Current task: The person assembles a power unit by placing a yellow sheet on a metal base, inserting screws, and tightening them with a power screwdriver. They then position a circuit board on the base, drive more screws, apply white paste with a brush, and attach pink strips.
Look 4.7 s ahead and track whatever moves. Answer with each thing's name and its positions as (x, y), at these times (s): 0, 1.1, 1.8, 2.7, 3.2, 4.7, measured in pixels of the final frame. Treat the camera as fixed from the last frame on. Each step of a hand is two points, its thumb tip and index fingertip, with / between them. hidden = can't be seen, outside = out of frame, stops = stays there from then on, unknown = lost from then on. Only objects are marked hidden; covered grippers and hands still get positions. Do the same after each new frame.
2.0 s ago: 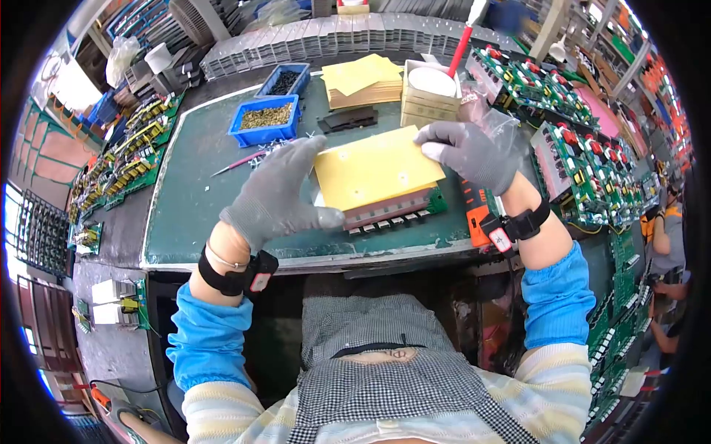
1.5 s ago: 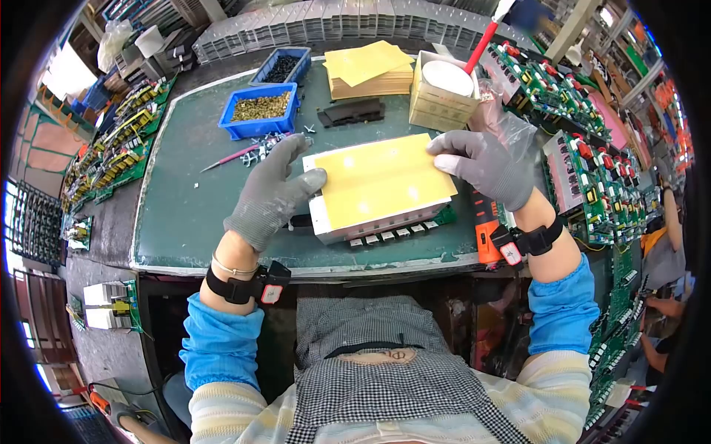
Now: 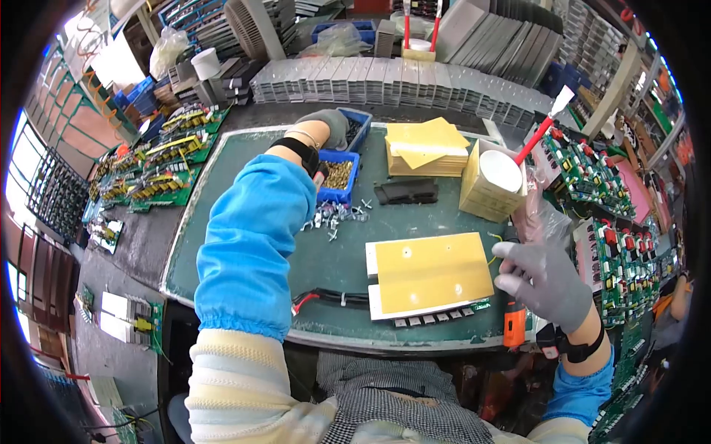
small black screw: hidden hidden hidden hidden (349, 282) (440, 297)
left hand: (339, 150)/(343, 135) (326, 222)/(347, 219) (332, 293)/(340, 303) (324, 284)/(337, 277) (339, 268)/(356, 278) (337, 290)/(358, 291)
right hand: (504, 280)/(500, 252) (432, 294)/(418, 248) (345, 319)/(317, 295) (412, 236)/(407, 220) (375, 296)/(363, 270) (436, 278)/(435, 252)

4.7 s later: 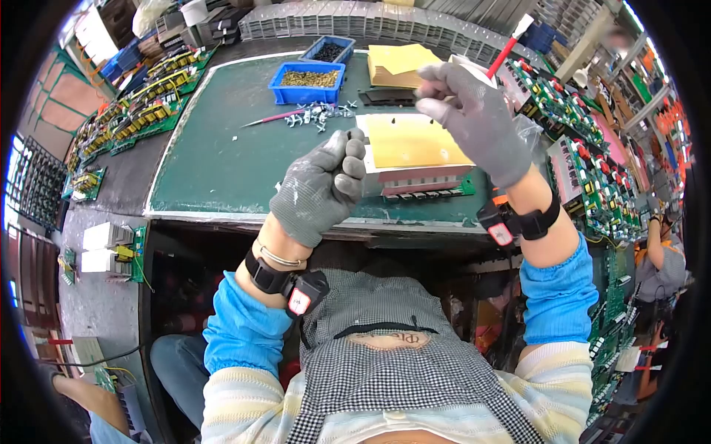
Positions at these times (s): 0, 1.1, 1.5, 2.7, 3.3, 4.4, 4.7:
small black screw: (349, 134) hidden hidden hidden hidden (403, 154) (403, 154)
left hand: (335, 135)/(355, 134) (361, 125)/(383, 160) (374, 129)/(382, 164) (374, 187)/(343, 108) (374, 187)/(347, 113) (381, 189)/(355, 113) (383, 188)/(356, 114)
right hand: (426, 101)/(422, 79) (388, 129)/(378, 103) (393, 144)/(374, 117) (407, 150)/(403, 138) (405, 156)/(405, 148) (445, 146)/(448, 139) (445, 150)/(447, 141)

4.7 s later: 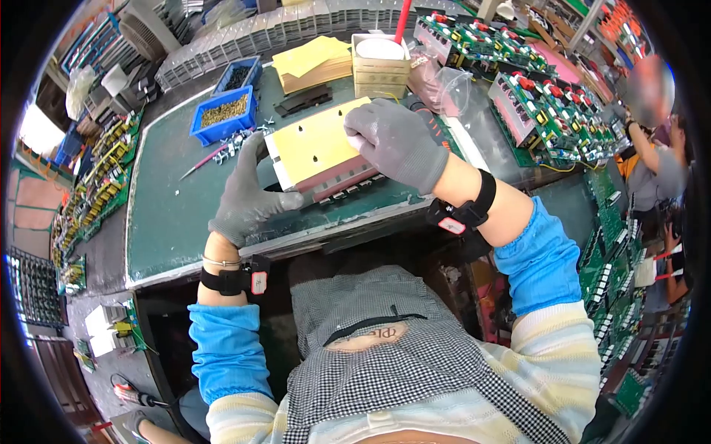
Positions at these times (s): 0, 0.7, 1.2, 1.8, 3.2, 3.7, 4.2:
green circuit board with red capacitors: hidden (590, 283) (590, 283) (577, 280) (507, 89) (351, 120) (337, 127)
left hand: (305, 199)/(262, 135) (279, 172)/(227, 121) (534, 258)/(532, 230) (557, 271)/(552, 281) (290, 256)/(322, 198) (263, 174)/(213, 110) (315, 177)/(276, 108)
right hand: (354, 138)/(353, 128) (518, 244)/(523, 231) (562, 296)/(572, 289) (515, 293)/(529, 280) (533, 155)/(483, 117) (412, 124)/(352, 69) (402, 128)/(344, 87)

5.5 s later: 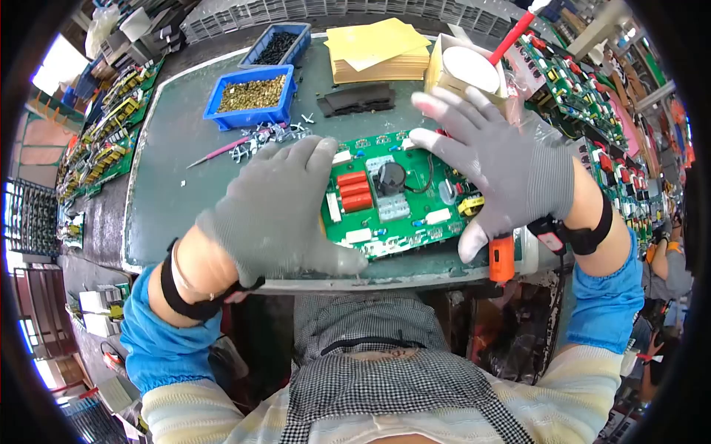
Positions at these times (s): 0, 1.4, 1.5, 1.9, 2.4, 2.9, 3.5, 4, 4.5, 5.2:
green circuit board with red capacitors: (400, 193) (386, 212) (383, 207) (384, 206) (383, 204) (387, 206) (384, 208) stops
red and black cable with white connector: (282, 244) (282, 244) (282, 244) (279, 245) (276, 245) (272, 246) (245, 195) (271, 192) (239, 175) (249, 219)
left hand: (347, 260)/(330, 143) (323, 263)/(286, 159) (321, 266)/(291, 161) (364, 249)/(349, 135) (359, 246)/(296, 126) (272, 269)/(271, 238) (241, 209)/(248, 187) (243, 181)/(284, 170) (241, 164)/(248, 164) (215, 243)/(240, 172)
right hand: (465, 253)/(427, 130) (408, 254)/(347, 154) (406, 253)/(346, 151) (406, 248)/(364, 150) (407, 251)/(346, 143) (409, 246)/(325, 147) (406, 255)/(326, 151) (407, 259)/(329, 157) (407, 262)/(332, 163) (408, 264)/(330, 164)

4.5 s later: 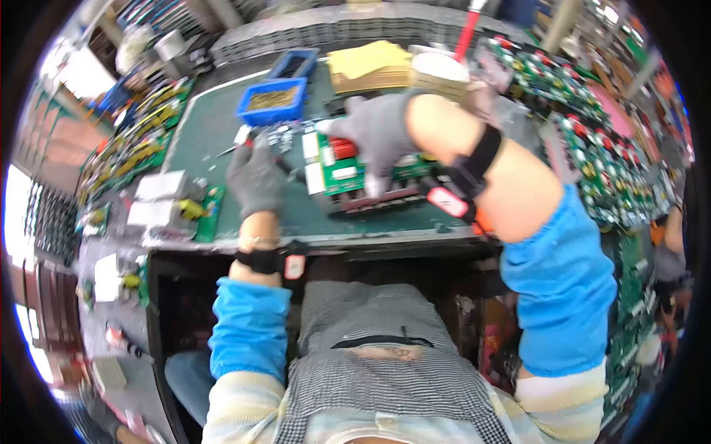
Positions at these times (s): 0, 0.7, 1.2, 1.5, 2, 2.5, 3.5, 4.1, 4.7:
red and black cable with white connector: (261, 147) (266, 155) (292, 170) (285, 173) (301, 183) (292, 181) (308, 180) hidden hidden
left hand: (263, 136)/(268, 139) (241, 161)/(264, 127) (287, 157)/(288, 147) (272, 152)/(299, 145) (303, 150)/(285, 165) (283, 170)/(274, 151) (324, 134)/(300, 150) (332, 135)/(309, 151) (323, 132)/(308, 152)

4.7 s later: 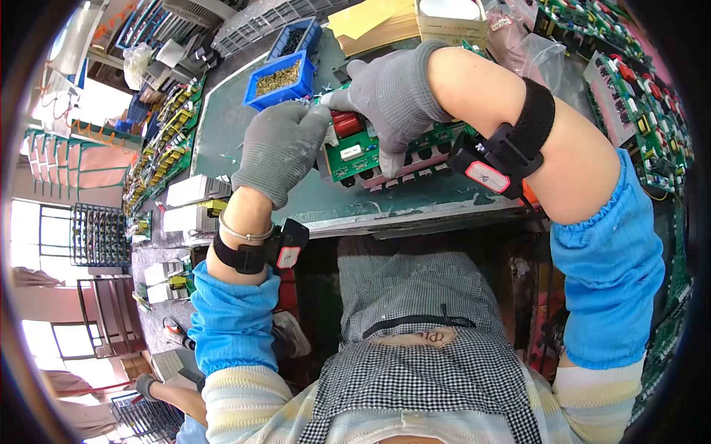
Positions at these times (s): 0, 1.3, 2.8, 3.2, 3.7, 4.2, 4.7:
red and black cable with white connector: hidden (316, 132) (324, 136) (323, 134) (302, 135) (313, 139) (322, 137)
left hand: (321, 109)/(313, 133) (330, 144)/(315, 124) (326, 142)/(325, 130) (329, 135)/(328, 133) (295, 163)/(300, 132) (312, 156)/(301, 155) (319, 171)/(321, 156)

